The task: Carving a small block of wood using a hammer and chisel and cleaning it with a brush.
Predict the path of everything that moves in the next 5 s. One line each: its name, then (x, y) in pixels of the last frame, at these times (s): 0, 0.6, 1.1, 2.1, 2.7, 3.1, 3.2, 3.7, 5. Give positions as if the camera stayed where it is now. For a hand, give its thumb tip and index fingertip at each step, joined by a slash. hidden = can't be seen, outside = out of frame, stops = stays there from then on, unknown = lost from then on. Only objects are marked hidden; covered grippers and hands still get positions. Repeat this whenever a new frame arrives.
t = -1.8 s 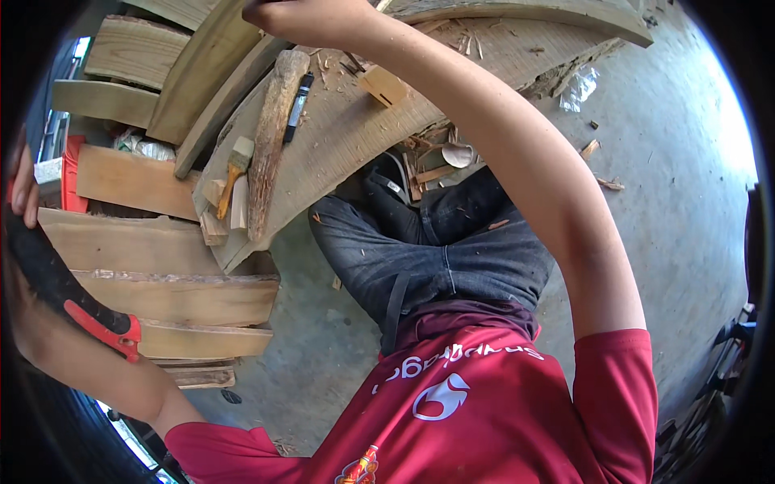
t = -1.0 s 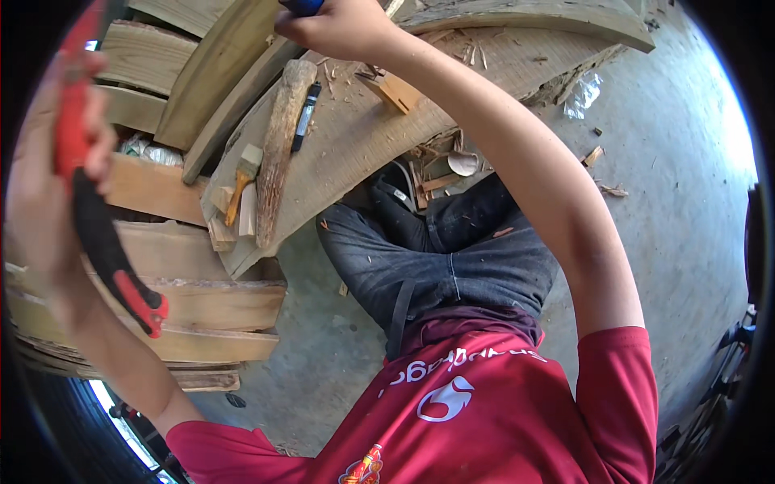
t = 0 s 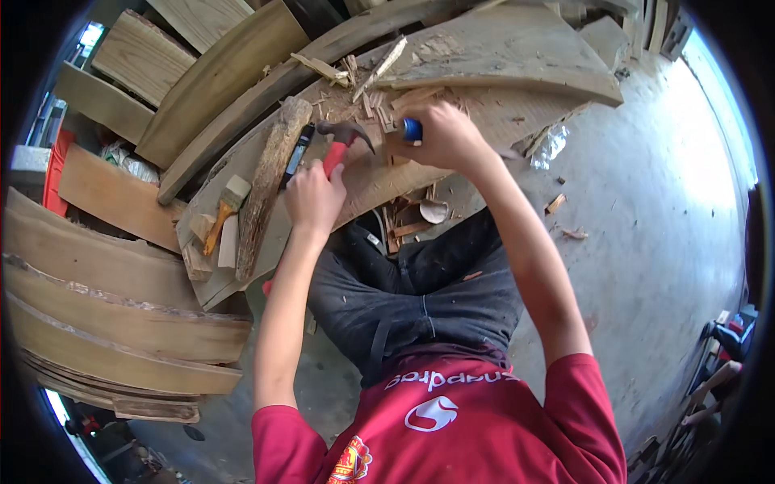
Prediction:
red and black claw hammer: (325, 175) (321, 186) (321, 186) (321, 186) (321, 186) (321, 186) (321, 186) (321, 186) (161, 177)
blue-handled chisel: (418, 131) (459, 205) (464, 239) (469, 361) (524, 263) (449, 126) (409, 118) (381, 111) (347, 112)
small carved wood block: (397, 143) (366, 186) (374, 214) (411, 330) (374, 174) (381, 163) (376, 162) (375, 165) (398, 186)
left hand: (337, 166)/(321, 173) (356, 203)/(380, 195) (383, 243)/(383, 205) (410, 337)/(400, 298) (363, 182)/(350, 182) (369, 180)/(361, 176) (369, 180)/(361, 176) (370, 183)/(364, 178) (154, 172)/(189, 189)
right hand: (398, 143)/(407, 122) (422, 218)/(396, 183) (419, 267)/(404, 203) (437, 377)/(430, 335) (510, 259)/(530, 277) (453, 102)/(448, 88) (387, 103)/(398, 102) (339, 100)/(368, 111) (303, 114)/(319, 107)

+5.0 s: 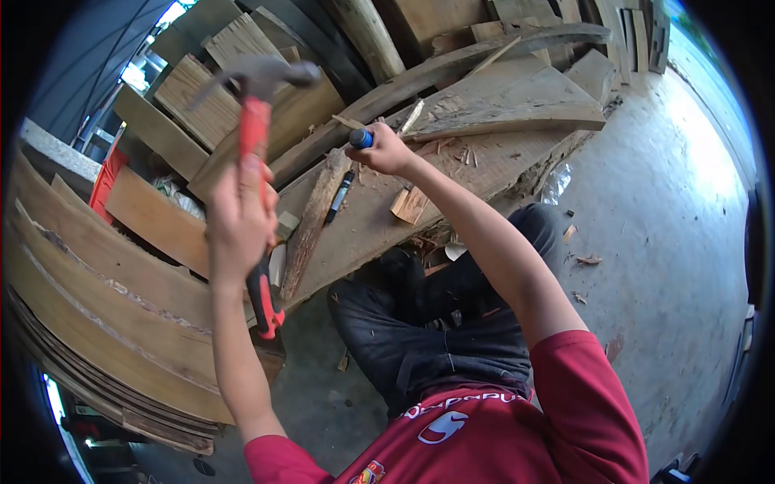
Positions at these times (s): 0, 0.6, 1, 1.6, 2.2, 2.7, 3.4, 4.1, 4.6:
red and black claw hammer: (253, 169) (281, 171) (285, 170) (349, 213) (369, 210) stops
blue-handled chisel: (379, 155) (378, 150) (390, 147) (413, 153) (413, 145) (405, 135) (424, 137) (458, 194) (463, 189)
small carved wood block: (411, 203) (411, 203) (411, 203) (411, 203) (428, 186) (427, 189) (435, 193) (428, 186) (434, 185)
left hand: (254, 160)/(271, 183) (281, 160)/(291, 183) (288, 166)/(300, 192) (359, 202)/(348, 217) (440, 217)/(414, 189) (438, 218)/(417, 198) (440, 217)/(420, 196) (448, 213)/(421, 195) (454, 211)/(433, 202)
right hand: (347, 155)/(358, 152) (351, 152)/(363, 152) (353, 150)/(366, 150) (375, 151)/(398, 156) (381, 145)/(401, 151) (376, 128)/(389, 136) (395, 119)/(405, 127) (445, 196)/(447, 180) (446, 197)/(461, 176)

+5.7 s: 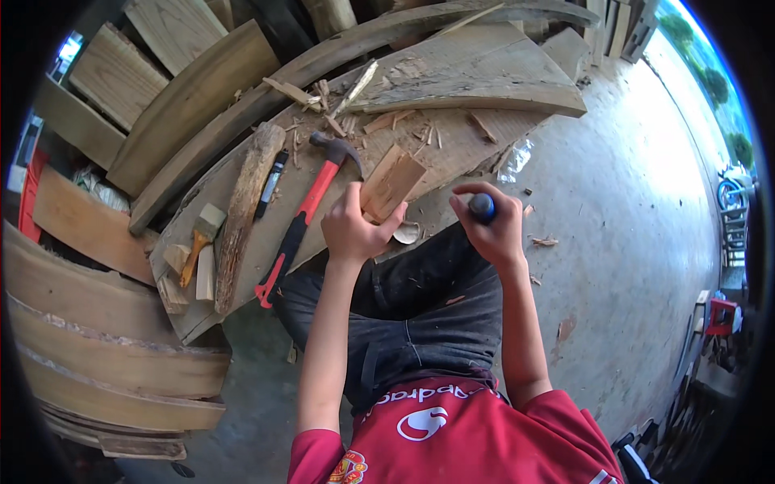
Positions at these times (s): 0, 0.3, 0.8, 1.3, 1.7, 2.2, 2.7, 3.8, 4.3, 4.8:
blue-handled chisel: (483, 211) (506, 208) (517, 203) (513, 197) (527, 200) (479, 183) (445, 173) (437, 153) (429, 181) (417, 186)
small carved wood block: (391, 183) (387, 182) (394, 188) (398, 178) (403, 192) (406, 195) (405, 195) (409, 192) hidden hidden
left hand: (403, 206)/(369, 192) (389, 206)/(358, 184) (389, 213)/(367, 211) (390, 201)/(411, 173) (404, 179)/(407, 175) (404, 179)/(406, 175) (405, 175)/(405, 173) (403, 178)/(408, 174) (394, 190)/(392, 184) (399, 190)/(392, 171)
right hand: (456, 197)/(465, 198) (475, 201)/(488, 207) (488, 196)/(499, 193) (509, 191)/(523, 198) (532, 191)/(539, 203) (459, 191)/(483, 194) (414, 187)/(437, 184) (406, 159)/(430, 163) (407, 192)/(422, 184) (392, 199)/(403, 188)

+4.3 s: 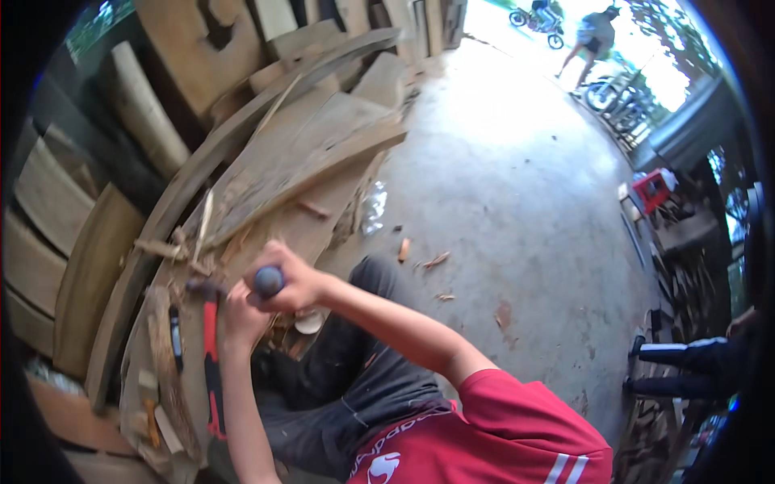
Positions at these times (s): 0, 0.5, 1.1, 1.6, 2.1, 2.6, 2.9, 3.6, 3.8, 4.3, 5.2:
red and black claw hammer: (211, 345) (211, 345) (211, 345) (211, 345) (211, 345) (209, 341) (197, 337) (155, 369) (179, 358) (166, 390) (199, 381)
blue-handled chisel: (269, 288) (261, 298) (262, 280) (253, 273) (252, 269) (252, 269) (250, 273) (243, 271) (249, 270) (239, 279) (268, 256)
left hand: (267, 296)/(264, 291) (271, 294)/(259, 280) (268, 282)/(266, 282) (269, 283)/(269, 278) (270, 285)/(269, 277) (218, 307)/(204, 312) (198, 312)/(191, 318) (129, 326)/(152, 314) (144, 332)/(167, 325) (143, 369)/(164, 356) (182, 364)/(194, 361)
right hand: (255, 307)/(266, 293) (247, 318)/(253, 304) (251, 304)/(265, 290) (238, 292)/(257, 281) (241, 286)/(254, 280) (236, 290)/(255, 282) (234, 295)/(251, 285) (223, 294)/(233, 286) (227, 292)/(242, 283) (228, 298)/(241, 288) (243, 280)/(257, 273)

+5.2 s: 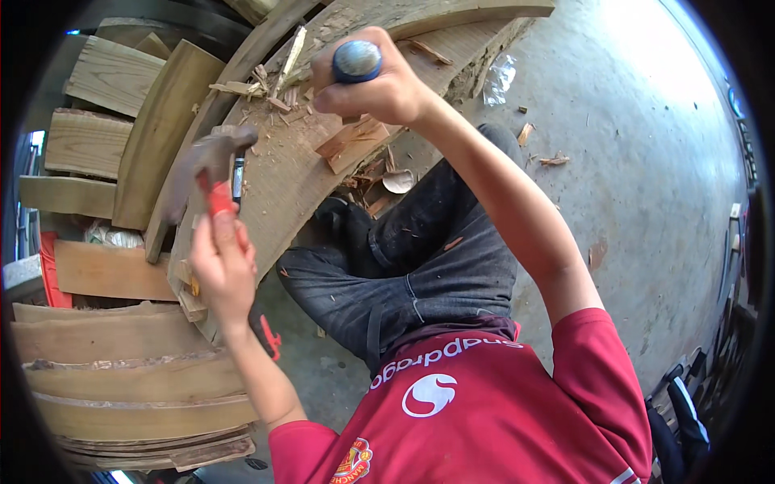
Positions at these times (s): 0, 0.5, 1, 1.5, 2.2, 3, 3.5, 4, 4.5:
red and black claw hammer: (230, 236) (244, 238) (241, 244) (243, 253) (217, 260) (158, 300) (212, 215) (210, 273) (221, 263)
blue-handled chisel: (355, 85) (332, 112) (334, 109) (309, 123) (302, 127) (290, 121) (312, 109) (331, 98) (316, 106)
left hand: (220, 214)/(239, 210) (244, 218)/(259, 222) (239, 223)/(257, 223) (241, 238)/(257, 234) (206, 246)/(226, 230) (148, 289)/(169, 239) (201, 203)/(226, 194) (192, 265)/(214, 244) (204, 255)/(227, 229)
right hand: (314, 110)/(336, 105) (313, 142)/(339, 121) (314, 140)/(331, 128) (286, 157)/(306, 141) (278, 159)/(290, 141) (263, 151)/(278, 138) (284, 137)/(297, 128) (288, 127)/(298, 117) (279, 135)/(292, 121)

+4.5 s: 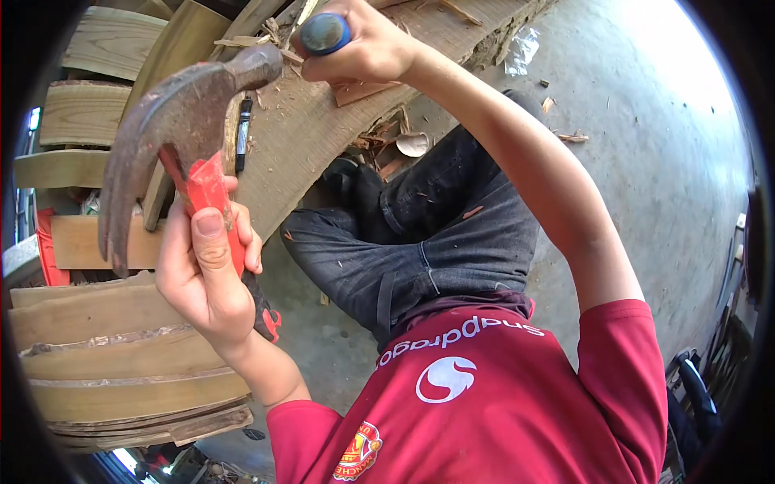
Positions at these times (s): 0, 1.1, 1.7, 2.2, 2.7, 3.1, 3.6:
red and black claw hammer: (220, 220) (167, 219) (173, 181) (203, 136) (157, 165) (189, 185) (221, 178)
blue-handled chisel: (339, 48) (325, 45) (325, 39) (316, 30) (316, 40) (331, 27) (349, 45)
left hand: (199, 208)/(230, 179) (131, 205)/(174, 166) (148, 146)/(189, 119) (173, 107)/(209, 94) (138, 123)/(189, 106) (162, 164)/(208, 146) (205, 156)/(240, 148)
right hand: (295, 78)/(310, 64) (288, 73)/(313, 58) (292, 64)/(314, 51) (283, 50)/(304, 40) (279, 65)/(293, 55) (283, 61)/(300, 49) (308, 66)/(335, 55)

